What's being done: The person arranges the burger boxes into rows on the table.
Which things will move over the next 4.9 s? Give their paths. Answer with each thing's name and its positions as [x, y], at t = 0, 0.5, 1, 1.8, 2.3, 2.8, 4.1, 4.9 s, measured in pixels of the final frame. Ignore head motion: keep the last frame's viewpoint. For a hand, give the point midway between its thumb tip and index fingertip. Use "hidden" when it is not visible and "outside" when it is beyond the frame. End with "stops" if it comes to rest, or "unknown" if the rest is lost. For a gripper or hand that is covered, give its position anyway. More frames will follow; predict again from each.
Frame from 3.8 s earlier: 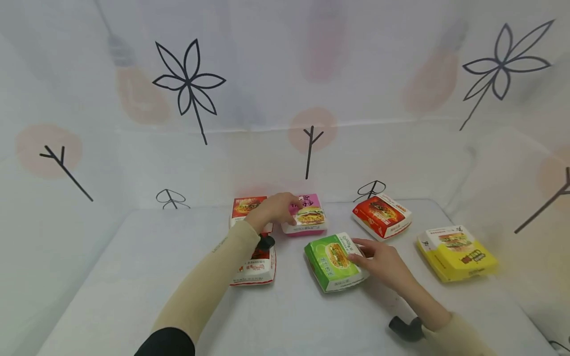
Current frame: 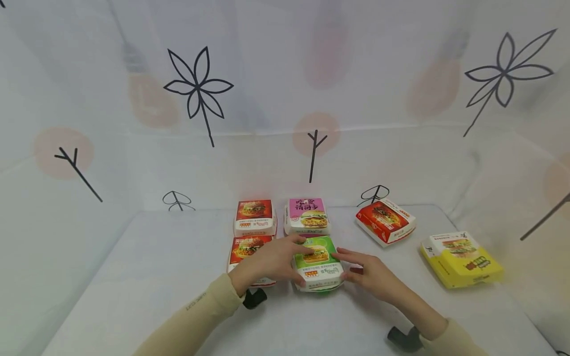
red and white burger box: [386, 222] [386, 222] [386, 222] [386, 222] [386, 222] [382, 222] [368, 221] [364, 219]
left hand: [320, 270] [319, 270] [319, 270] [318, 270] [318, 270] [316, 270] [355, 216] [362, 220]
right hand: [344, 267] [342, 269] [344, 267] [404, 201] [403, 206] [401, 212] [387, 212] [387, 212]

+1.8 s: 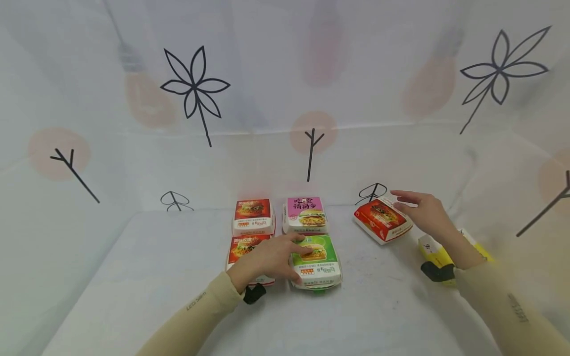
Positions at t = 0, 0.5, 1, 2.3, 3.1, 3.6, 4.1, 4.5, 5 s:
red and white burger box: [383, 221] [383, 221] [380, 220] [366, 219] [362, 217] stops
left hand: [317, 268] [316, 268] [314, 268] [353, 214] [360, 219] stops
right hand: [402, 199] [401, 204] [399, 210] [385, 210] [385, 210] [383, 212] [383, 213] [383, 215] [381, 223]

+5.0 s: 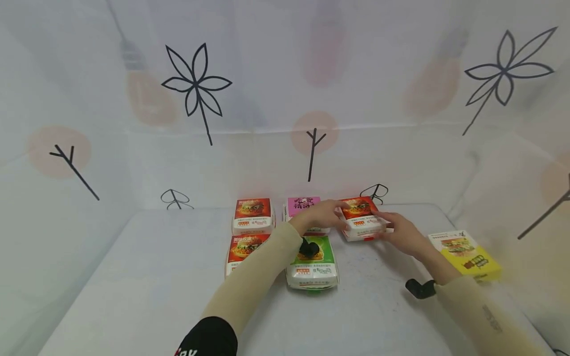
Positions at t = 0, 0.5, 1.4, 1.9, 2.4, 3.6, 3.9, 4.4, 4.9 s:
yellow burger box: [460, 256] [460, 256] [460, 256] [460, 256] [450, 257] [390, 260] [389, 260] [388, 260] [383, 260]
left hand: [360, 219] [364, 219] [362, 218] [364, 219] [364, 220] [363, 219] [362, 219] [363, 229] [375, 257]
right hand: [382, 225] [382, 221] [419, 222] [473, 247] [471, 250] [412, 251] [407, 241] [400, 244] [397, 248]

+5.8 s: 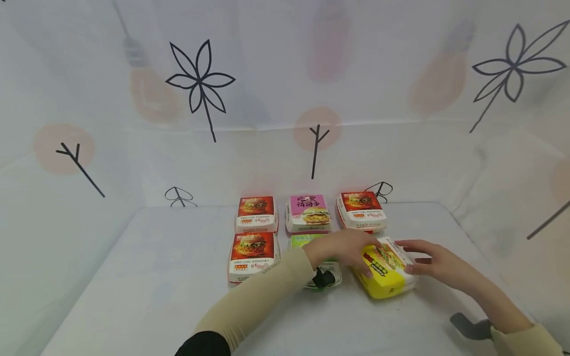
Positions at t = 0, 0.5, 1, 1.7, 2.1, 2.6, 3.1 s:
left hand: [387, 264] [390, 266] [383, 258] [380, 259] [385, 259] [387, 253] [384, 249]
right hand: [407, 257] [403, 258] [415, 264] [419, 267] [418, 271] [413, 270] [411, 266]

